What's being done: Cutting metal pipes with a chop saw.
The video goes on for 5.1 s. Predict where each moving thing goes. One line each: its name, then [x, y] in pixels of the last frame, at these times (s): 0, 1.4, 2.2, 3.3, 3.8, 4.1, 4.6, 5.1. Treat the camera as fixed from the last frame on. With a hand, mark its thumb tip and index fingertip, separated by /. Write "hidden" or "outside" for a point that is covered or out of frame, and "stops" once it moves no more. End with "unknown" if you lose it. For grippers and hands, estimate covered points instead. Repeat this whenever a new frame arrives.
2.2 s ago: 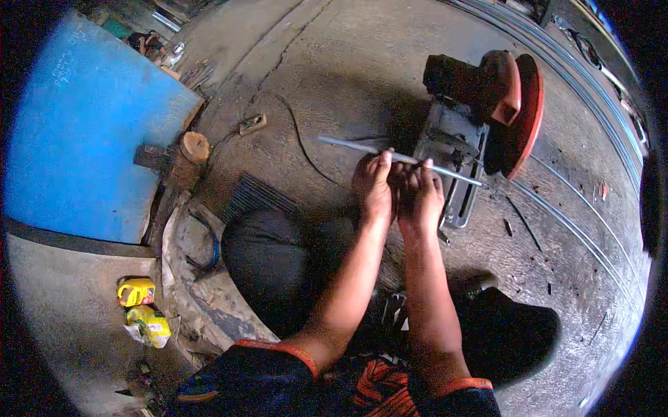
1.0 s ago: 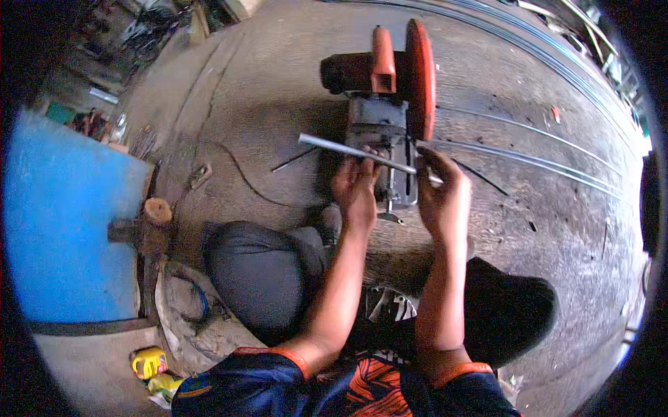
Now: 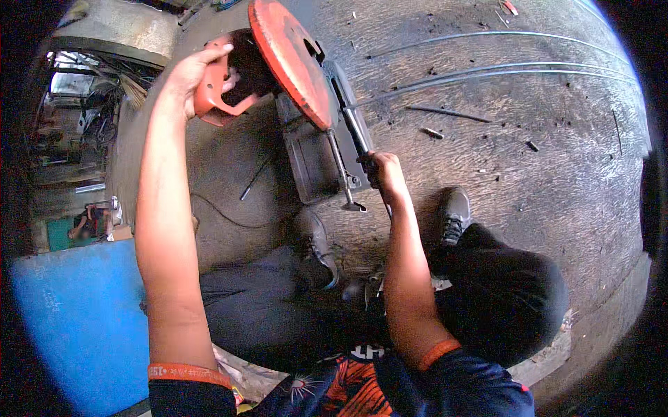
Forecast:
right hand: [370, 154]/[362, 163] [357, 159]/[354, 168] [361, 158]/[368, 155] [361, 157]/[366, 154] [372, 154]/[362, 160] [364, 156]/[357, 166] [358, 158]/[352, 167] [355, 159]/[352, 164]

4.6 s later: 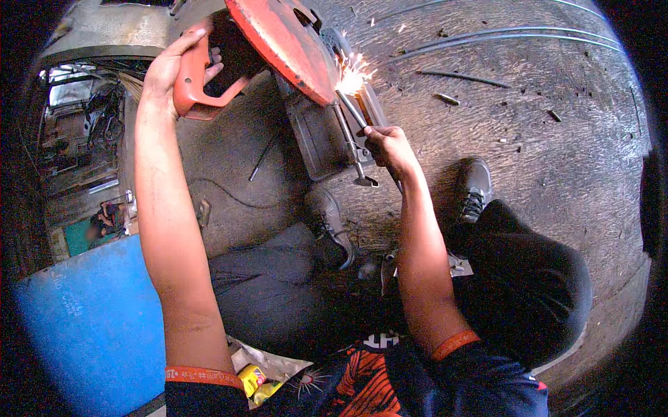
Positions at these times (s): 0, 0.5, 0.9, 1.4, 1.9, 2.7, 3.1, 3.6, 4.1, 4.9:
short metal pipe: [375, 142] [373, 143] [374, 142] [385, 135] [385, 149] [379, 156] stops
orange chop saw: [273, 65] [273, 66] [273, 66] [276, 68] [288, 77] [294, 78] stops
left hand: [200, 31]/[208, 29] [200, 31]/[207, 28] [199, 30]/[208, 27] [206, 42]/[212, 41] [224, 75]/[222, 69] [230, 86]/[223, 74] stops
right hand: [366, 129]/[360, 139] [363, 131]/[361, 136] [363, 131]/[366, 129] [381, 127]/[379, 132] [385, 136]/[375, 144] [368, 143]/[365, 147] [367, 143]/[371, 140] [379, 143]/[373, 149] [366, 147]/[364, 154] [369, 145]/[367, 149]

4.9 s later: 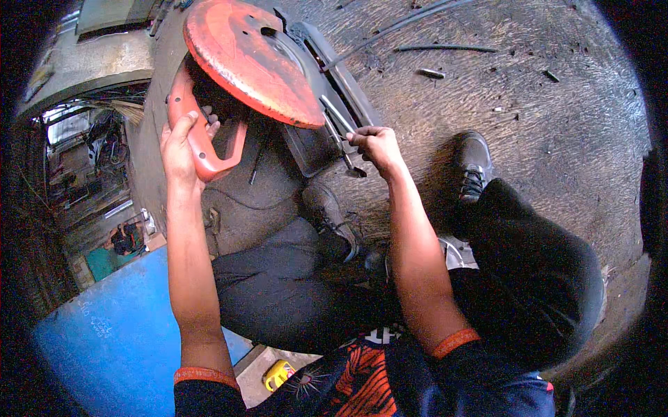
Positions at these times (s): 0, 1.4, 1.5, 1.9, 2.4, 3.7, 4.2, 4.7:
short metal pipe: [362, 144] [355, 149] [355, 150] [382, 129] [400, 75] [389, 104] [389, 119] [378, 145]
orange chop saw: [256, 88] [256, 87] [256, 87] [256, 86] [250, 95] [254, 101] stops
right hand: [351, 135]/[352, 139] [344, 139]/[343, 140] [343, 139]/[344, 139] [361, 112]/[367, 111] [386, 77]/[392, 85] [363, 104]/[369, 109] [373, 119]/[367, 126] [360, 128]/[354, 138]

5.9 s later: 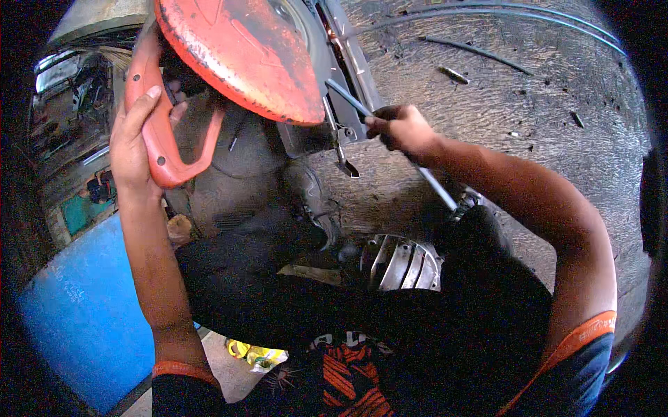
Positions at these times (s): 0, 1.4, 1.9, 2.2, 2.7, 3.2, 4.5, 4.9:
short metal pipe: [394, 139] [382, 147] [377, 151] [380, 147] [396, 136] [384, 138] [377, 142] [371, 148]
right hand: [369, 120]/[371, 128] [374, 119]/[364, 130] [361, 127]/[352, 135] [361, 129]/[361, 138] [382, 114]/[369, 125] [369, 127]/[363, 130] [363, 127]/[358, 134] [352, 131]/[357, 139]

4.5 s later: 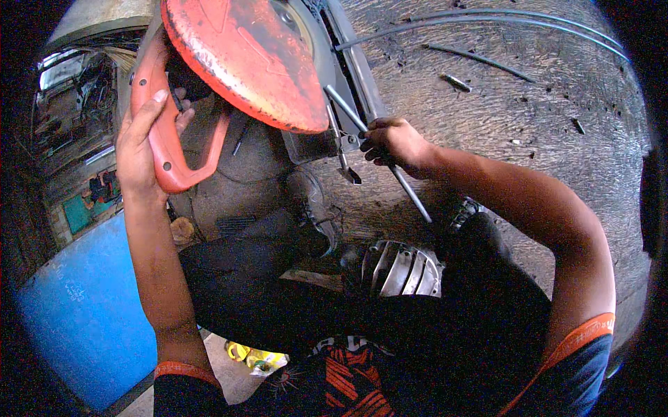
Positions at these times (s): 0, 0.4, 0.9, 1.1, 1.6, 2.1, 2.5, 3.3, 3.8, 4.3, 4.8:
short metal pipe: [380, 149] [374, 156] [368, 159] [367, 160] [398, 124] [391, 139] [381, 152] [409, 112] [408, 115] [405, 79] [416, 79]
right hand: [366, 135]/[361, 141] [355, 139]/[360, 146] [348, 142]/[356, 146] [347, 143]/[358, 144] [381, 100]/[376, 112] [374, 114]/[367, 126] [363, 134]/[357, 143] [389, 95]/[386, 111] [384, 103]/[382, 114] [385, 81]/[389, 79] [382, 81]/[385, 76]

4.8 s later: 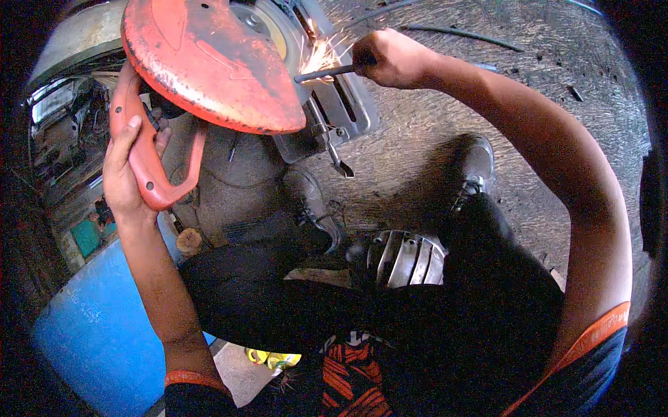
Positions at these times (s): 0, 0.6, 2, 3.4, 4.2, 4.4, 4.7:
short metal pipe: [395, 63] [390, 45] [266, 242] [176, 390] [358, 136] [355, 143] [347, 143]
orange chop saw: [219, 85] [219, 86] [164, 115] [164, 115] [213, 78] stops
left hand: [134, 118]/[138, 98] [134, 118]/[138, 99] [139, 155]/[119, 136] [164, 387]/[145, 375] [141, 96]/[145, 89] [136, 101]/[142, 95] [127, 102]/[134, 84]
right hand: [359, 69]/[362, 64] [356, 58]/[359, 53] [212, 224]/[263, 209] [170, 402]/[169, 372] [355, 120]/[354, 120] [352, 122]/[351, 121] [342, 125]/[340, 125]

